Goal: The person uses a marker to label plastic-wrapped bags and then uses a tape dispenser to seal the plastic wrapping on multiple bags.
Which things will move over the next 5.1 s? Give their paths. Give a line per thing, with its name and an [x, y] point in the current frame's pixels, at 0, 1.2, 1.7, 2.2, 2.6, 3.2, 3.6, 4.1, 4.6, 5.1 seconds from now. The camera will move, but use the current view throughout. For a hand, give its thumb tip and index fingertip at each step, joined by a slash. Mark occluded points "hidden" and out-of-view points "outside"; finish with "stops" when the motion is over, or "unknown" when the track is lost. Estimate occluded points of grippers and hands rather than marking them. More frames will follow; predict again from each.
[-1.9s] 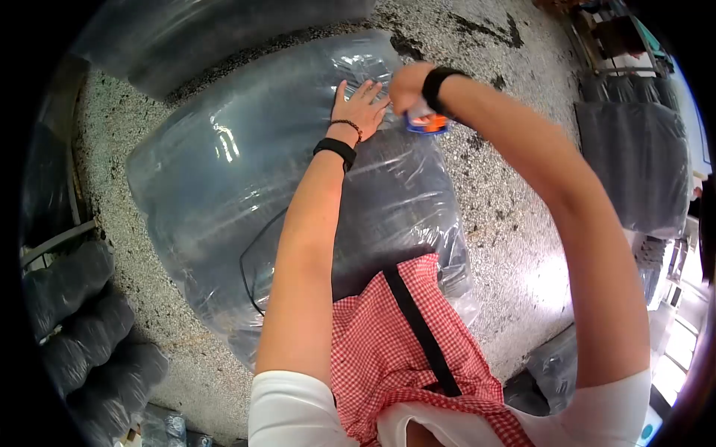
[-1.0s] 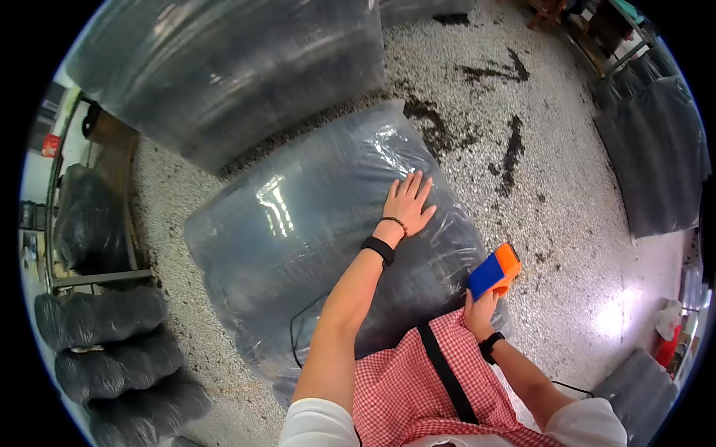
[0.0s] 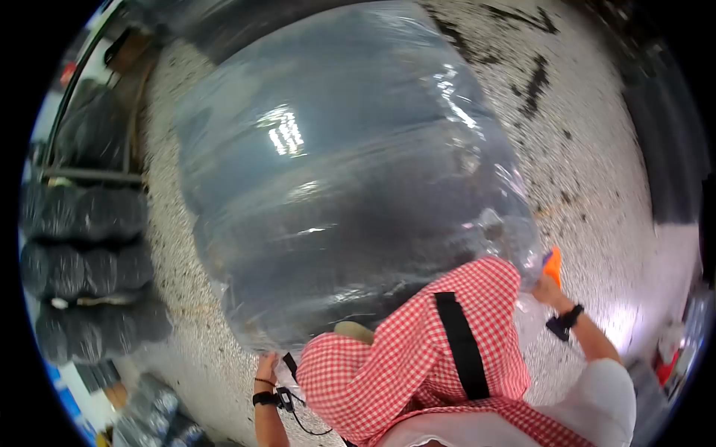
orange and blue tape dispenser: [552, 266] [659, 219] hidden hidden hidden hidden hidden hidden hidden hidden
plastic bag of dark sheets: [352, 179] [293, 160] hidden hidden hidden hidden hidden hidden hidden hidden
left hand: [271, 353]/[263, 346] [146, 370]/[149, 373] unknown
right hand: [520, 287]/[524, 274] [635, 231]/[631, 231] unknown

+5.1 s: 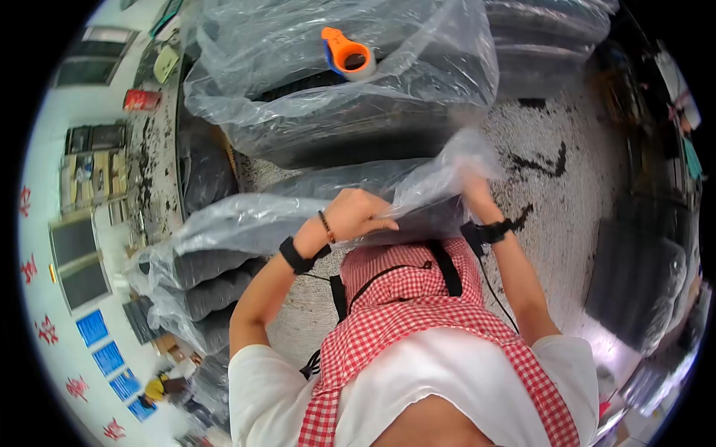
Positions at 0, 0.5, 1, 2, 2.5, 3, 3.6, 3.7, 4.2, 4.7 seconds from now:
orange and blue tape dispenser: [349, 55] [349, 55] [349, 55] [349, 55] [337, 48] [436, 171] [440, 305] [439, 295] [454, 277] [411, 181]
plastic bag of dark sheets: [347, 201] [346, 227] [370, 223] [348, 220] [331, 225] [347, 220] [342, 200] [344, 200] [348, 207] [337, 216]
left hand: [394, 225]/[384, 213] [417, 259]/[421, 235] [423, 251]/[422, 247] [413, 228]/[408, 225] [416, 232]/[412, 233] [419, 232]/[414, 231] [414, 183]/[408, 185] [415, 184]/[410, 185] [406, 197]/[399, 190] [408, 203]/[398, 203]
right hand: [451, 170]/[448, 169] [437, 238]/[437, 236] [436, 248]/[437, 233] [411, 235]/[424, 224] [330, 69]/[345, 60] [452, 151]/[443, 168] [445, 318]/[448, 318] [441, 304]/[448, 299] [469, 284]/[463, 277] [414, 164]/[416, 175]

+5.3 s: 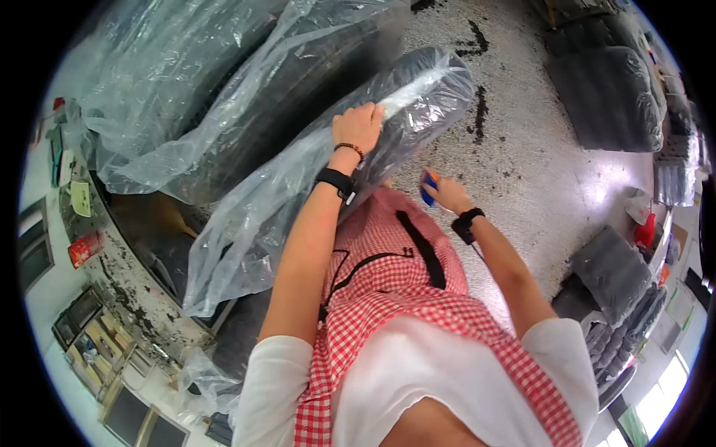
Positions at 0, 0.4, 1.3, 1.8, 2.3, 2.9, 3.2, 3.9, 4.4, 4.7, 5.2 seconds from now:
orange and blue tape dispenser: [430, 188] [316, 35] [265, 51] [265, 51] [257, 27] [276, 165] [309, 201] [350, 237] [231, 71] stops
plastic bag of dark sheets: [330, 168] [318, 174] [300, 213] [313, 202] [321, 195] [307, 214] [337, 184] [313, 190] [256, 231] [274, 231] [277, 237]
left hand: [383, 107]/[370, 115] [309, 204]/[284, 162] [215, 240]/[207, 236] [302, 214]/[298, 221] [313, 205]/[307, 213] [315, 210]/[311, 218] [307, 195]/[306, 199] [302, 213]/[296, 204] [237, 281]/[203, 285] [220, 262]/[209, 257] [246, 264]/[240, 253]
right hand: [430, 186]/[441, 188] [333, 50]/[344, 36] [320, 220]/[318, 205] [320, 207]/[324, 191] [269, 57]/[271, 38] [271, 144]/[279, 153] [314, 204]/[330, 203] [346, 226]/[357, 217] [218, 172]/[199, 140] [260, 260]/[256, 253] [263, 262]/[257, 246]

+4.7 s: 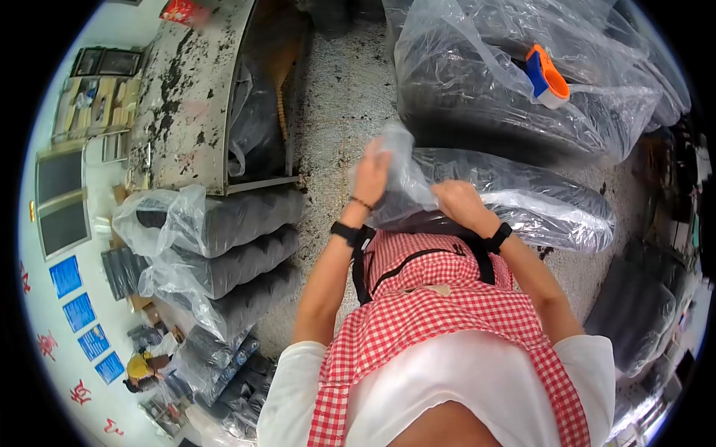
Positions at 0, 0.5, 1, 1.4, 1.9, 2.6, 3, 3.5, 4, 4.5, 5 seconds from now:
orange and blue tape dispenser: [547, 77] [547, 77] [547, 77] [547, 77] [574, 133] [431, 200] [430, 242] [438, 253] [439, 190] [310, 244] [159, 281]
plastic bag of dark sheets: [487, 199] [477, 203] [487, 202] [494, 200] [468, 198] [453, 188] [465, 186] [487, 180] [440, 191] [293, 277] [293, 277]
left hand: [398, 160]/[386, 143] [422, 189]/[426, 176] [421, 184]/[417, 181] [422, 199]/[421, 190] [421, 204]/[418, 200] [423, 173]/[417, 173] [424, 170]/[416, 167] [427, 164]/[450, 126] [417, 162]/[419, 134] [322, 312]/[318, 303] [298, 362]/[296, 358]
right hand: [434, 199]/[438, 192] [426, 201]/[436, 185] [426, 213]/[439, 188] [482, 150]/[493, 143] [581, 143]/[571, 136] [449, 208]/[436, 214] [431, 252]/[435, 257] [439, 268]/[447, 261] [472, 204]/[468, 194] [316, 240]/[318, 234] [170, 292]/[168, 284]

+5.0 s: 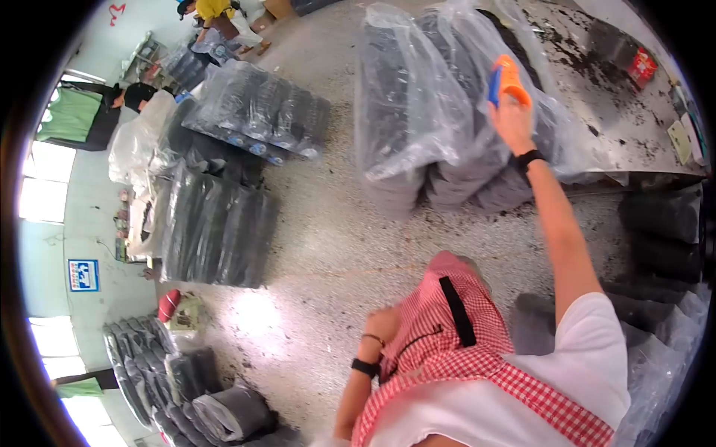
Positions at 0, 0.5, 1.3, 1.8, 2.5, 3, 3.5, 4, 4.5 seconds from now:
orange and blue tape dispenser: [508, 86] [499, 93] [499, 93] [499, 93] [499, 93] [500, 93] [501, 92] [502, 92] [386, 133]
plastic bag of dark sheets: [397, 123] [397, 123] [396, 105] [372, 119] [353, 118] [355, 124] stops
left hand: [399, 316]/[398, 305] [314, 193]/[317, 181] outside [343, 87]/[377, 59] [316, 113]/[320, 114] [336, 144]/[345, 144] [333, 146]/[345, 142] [347, 145]/[348, 141] [349, 146]/[350, 142]
right hand: [490, 103]/[505, 103] [465, 130]/[474, 122] [410, 158]/[414, 163] [372, 183]/[381, 182] [331, 156]/[335, 159] [335, 159]/[340, 161] [334, 149]/[346, 158] [479, 95]/[482, 95] [389, 126]/[388, 128]

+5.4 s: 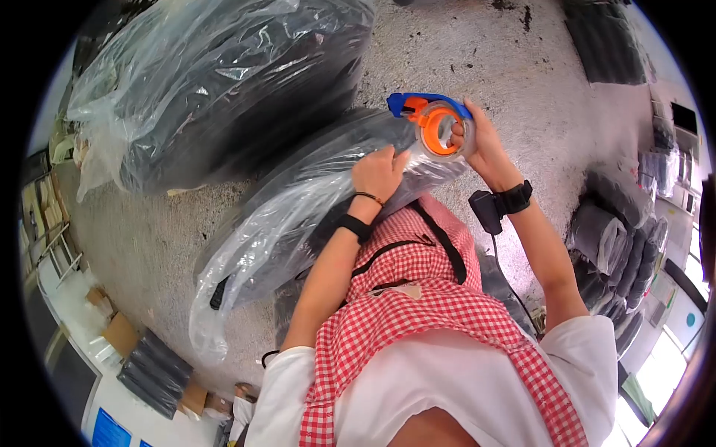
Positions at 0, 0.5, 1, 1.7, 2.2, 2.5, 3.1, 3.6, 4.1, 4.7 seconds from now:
orange and blue tape dispenser: [434, 124] [417, 151] [398, 97] [413, 193] [497, 171] [555, 117] [609, 43] outside hidden hidden
plastic bag of dark sheets: [319, 201] [316, 203] [318, 202] [314, 162] [404, 150] [513, 104] [566, 10] outside outside outside
left hand: [407, 149]/[392, 153] [396, 142]/[390, 145] [412, 167]/[398, 169] [366, 114]/[355, 111] [441, 135]/[412, 133] [531, 91]/[512, 89] [590, 15]/[578, 8] outside outside outside
right hand: [468, 99]/[460, 113] [459, 134]/[444, 153] [423, 76]/[418, 91] [426, 214]/[428, 201] [494, 174]/[499, 179] [548, 124]/[550, 124] [601, 40]/[603, 45] outside unknown

